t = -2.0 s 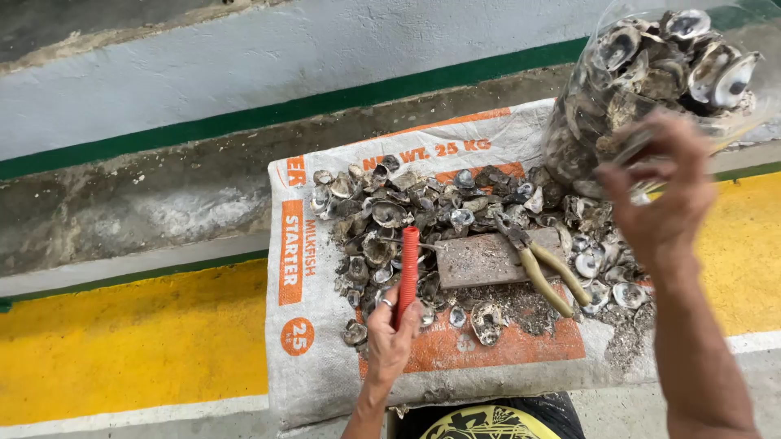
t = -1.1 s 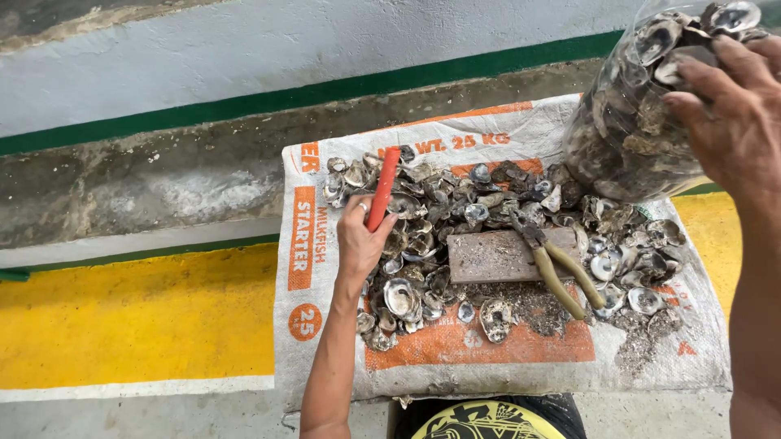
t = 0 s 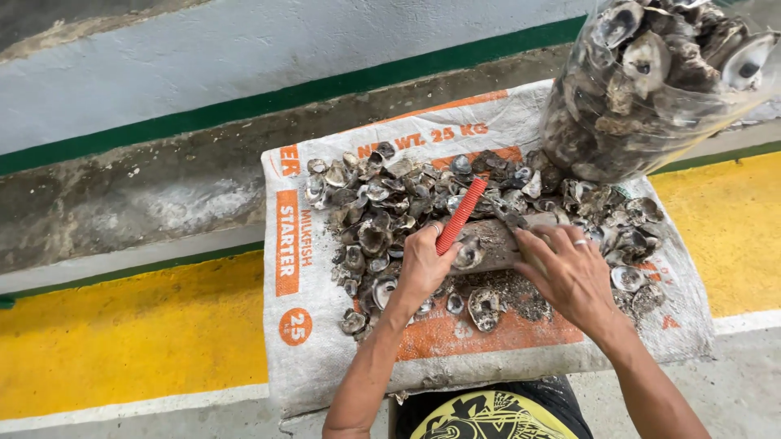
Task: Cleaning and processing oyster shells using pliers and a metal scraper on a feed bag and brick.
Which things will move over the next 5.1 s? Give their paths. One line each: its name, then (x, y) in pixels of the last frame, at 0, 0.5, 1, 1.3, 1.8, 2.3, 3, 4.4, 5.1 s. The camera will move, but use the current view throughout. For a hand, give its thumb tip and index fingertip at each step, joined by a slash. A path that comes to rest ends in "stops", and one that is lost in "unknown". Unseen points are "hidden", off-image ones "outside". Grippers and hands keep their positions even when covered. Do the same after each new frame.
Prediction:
red-handled metal pick: (456, 222) (429, 248) (427, 286) (428, 284) (419, 272) (420, 277) (415, 278) (421, 265) (421, 265)
yellow-handled pliers: (532, 244) (532, 240) (532, 242) (534, 243) (576, 254) (547, 265) (507, 268) (521, 254) (507, 247)
left hand: (460, 244)/(451, 236) (428, 262)/(427, 255) (419, 283)/(429, 295) (422, 278)/(429, 292) (428, 277)/(419, 268) (427, 278)/(421, 268) (422, 277)/(423, 267) (431, 263)/(431, 251) (431, 261)/(431, 249)
right hand: (518, 267)/(522, 232) (540, 277)/(535, 229) (541, 275)/(540, 227) (542, 287)/(543, 234) (564, 304)/(588, 239) (543, 302)/(567, 259) (514, 298)/(505, 269) (517, 290)/(520, 259) (518, 293)/(507, 250)

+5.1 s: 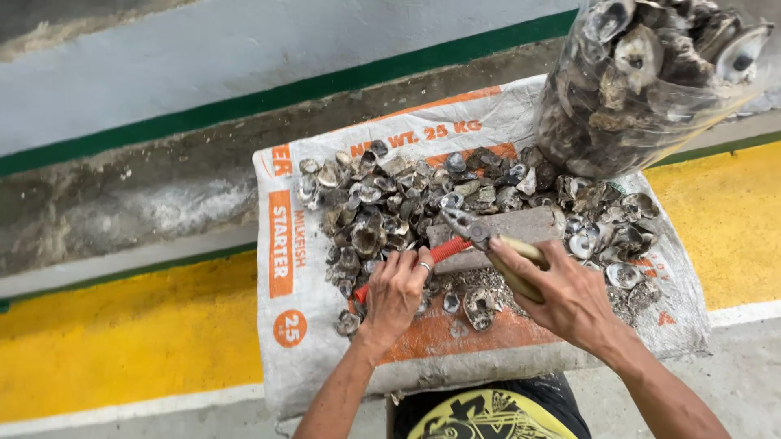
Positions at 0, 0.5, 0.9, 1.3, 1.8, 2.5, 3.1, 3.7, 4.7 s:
red-handled metal pick: (412, 266) (412, 265) (413, 261) (414, 264) (414, 266) (416, 266) (408, 267) (395, 271) (382, 273)
yellow-handled pliers: (498, 246) (495, 246) (495, 241) (494, 244) (496, 244) (517, 235) (514, 230) (528, 238) (528, 238)
round pearly oyster shell: (461, 243) (461, 243) (461, 243) (461, 243) (461, 243) (461, 243) (461, 243) (456, 240) (630, 39)
left hand: (423, 262)/(423, 250) (421, 260)/(422, 248) (423, 261)/(424, 248) (423, 259)/(426, 251) (422, 261)/(426, 249) (424, 269)/(417, 256) (415, 272)/(404, 262) (400, 282)/(389, 269) (391, 283)/(379, 272)
right hand: (511, 292)/(498, 249) (513, 289)/(501, 249) (508, 286)/(493, 247) (507, 289)/(491, 244) (510, 287)/(493, 241) (517, 270)/(515, 222) (512, 262)/(515, 216) (468, 251)/(448, 221) (613, 75)/(660, 25)

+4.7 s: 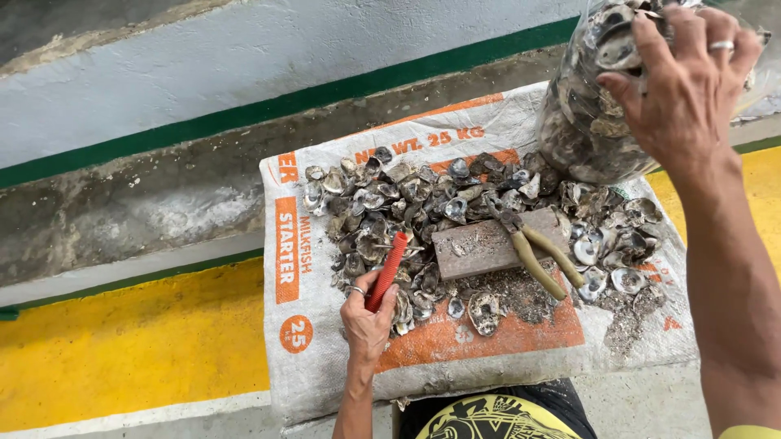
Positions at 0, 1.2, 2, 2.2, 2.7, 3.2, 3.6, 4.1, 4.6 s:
red-handled metal pick: (386, 277) (355, 268) (367, 223) (394, 221) (450, 228) (434, 252) (430, 257) (415, 268) (424, 268)
yellow-handled pliers: (531, 248) (531, 248) (531, 248) (531, 248) (531, 248) (536, 239) (510, 257) stops
round pearly oyster shell: (625, 49) (614, 64) stops
rough gray-brown oyster shell: hidden hidden (383, 244) (423, 243) (477, 245) (468, 243) (463, 243) stops
left hand: (395, 287)/(383, 275) (368, 280)/(364, 280) (375, 238)/(362, 240) (411, 236)/(400, 233) (463, 238)/(456, 233) (450, 243)/(444, 233) (451, 246)/(440, 237) (418, 276)/(417, 279) (433, 278)/(425, 264)
right hand: (610, 83)/(654, 36) (517, 277)/(522, 232) (520, 273)/(521, 232) (521, 271)/(522, 230) (521, 271)/(521, 230) (531, 276)/(529, 231) (513, 292)/(512, 248) stops

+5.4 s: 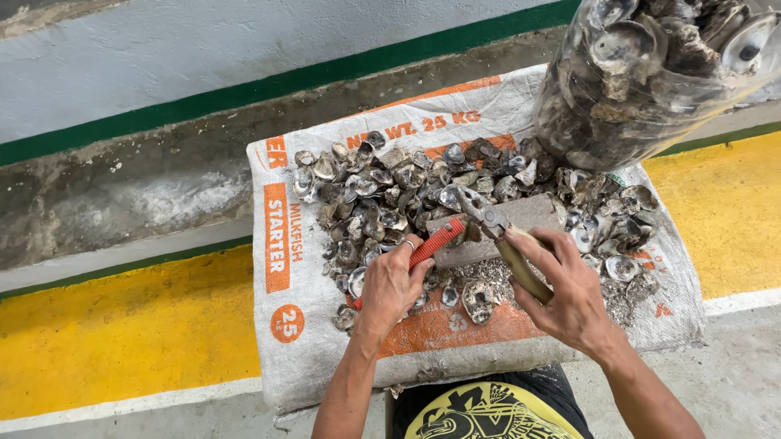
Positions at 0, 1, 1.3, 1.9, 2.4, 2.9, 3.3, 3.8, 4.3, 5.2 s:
red-handled metal pick: (412, 259) (415, 257) (415, 261) (411, 259) (414, 259) (413, 258) (407, 254) (452, 237) (437, 227) (450, 236)
yellow-handled pliers: (505, 241) (490, 232) (488, 232) (482, 227) (472, 228) (486, 220) (479, 217) (524, 222) (525, 226) (529, 228)
rough gray-brown oyster shell: (458, 232) (458, 232) (458, 232) (458, 232) (458, 232) (458, 232) (469, 230) (483, 227) (481, 227) (487, 230)
left hand: (429, 260)/(417, 252) (429, 260)/(418, 251) (432, 259)/(419, 249) (428, 256)/(418, 247) (431, 257)/(420, 246) (426, 255)/(420, 241) (421, 249)/(414, 241) (467, 251)/(457, 226) (461, 227)/(461, 234) (471, 245)/(456, 234)
right hand: (514, 281)/(516, 234) (499, 272)/(493, 227) (500, 273)/(486, 227) (496, 267)/(473, 230) (489, 263)/(464, 225) (491, 259)/(473, 218) (501, 262)/(472, 222) (524, 262)/(536, 208) stops

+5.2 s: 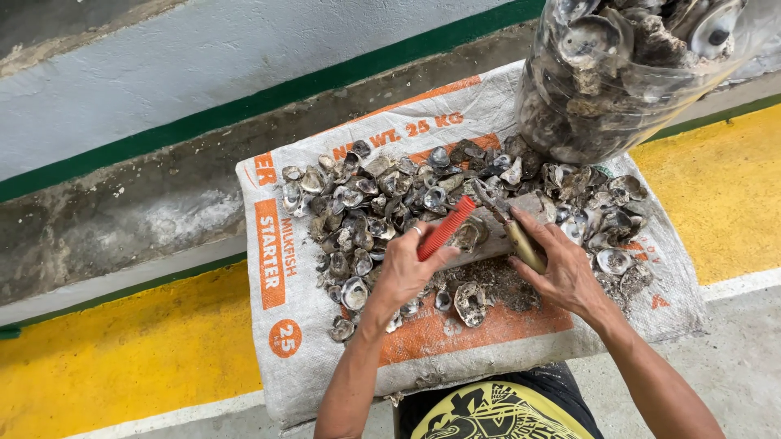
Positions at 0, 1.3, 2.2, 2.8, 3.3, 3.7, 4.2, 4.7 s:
red-handled metal pick: (434, 241) (415, 256) (416, 259) (420, 258) (422, 256) (419, 256) (418, 260) (417, 262)
yellow-handled pliers: (512, 228) (484, 222) (478, 223) (489, 222) (524, 200) (529, 209) (523, 210) (480, 228)
left hand: (455, 249)/(441, 239) (443, 249)/(426, 248) (442, 250)/(425, 245) (443, 252)/(427, 243) (448, 251)/(430, 240) (439, 255)/(425, 239) (442, 255)/(425, 243) (444, 255)/(425, 250)
right hand: (512, 263)/(518, 212) (499, 262)/(487, 212) (493, 254)/(483, 206) (513, 259)/(486, 215) (526, 236)/(524, 190) (530, 243)/(538, 191) (525, 241)/(529, 191) (496, 261)/(473, 220)

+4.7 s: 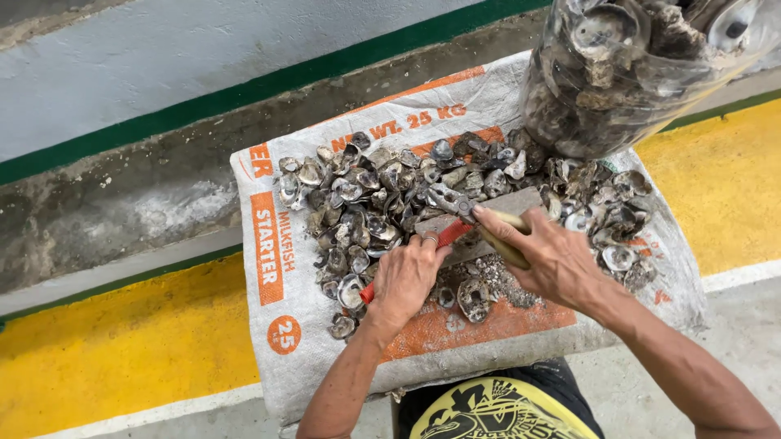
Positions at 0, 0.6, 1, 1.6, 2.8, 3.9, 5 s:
yellow-handled pliers: (486, 223) (495, 216) (499, 217) (488, 219) (509, 216) (519, 215) (495, 229)
right hand: (501, 257)/(479, 215) (516, 259)/(490, 213) (518, 255)/(495, 213) (506, 246)/(492, 202) (524, 262)/(504, 208) (540, 265)/(526, 212) (509, 264)/(492, 215)

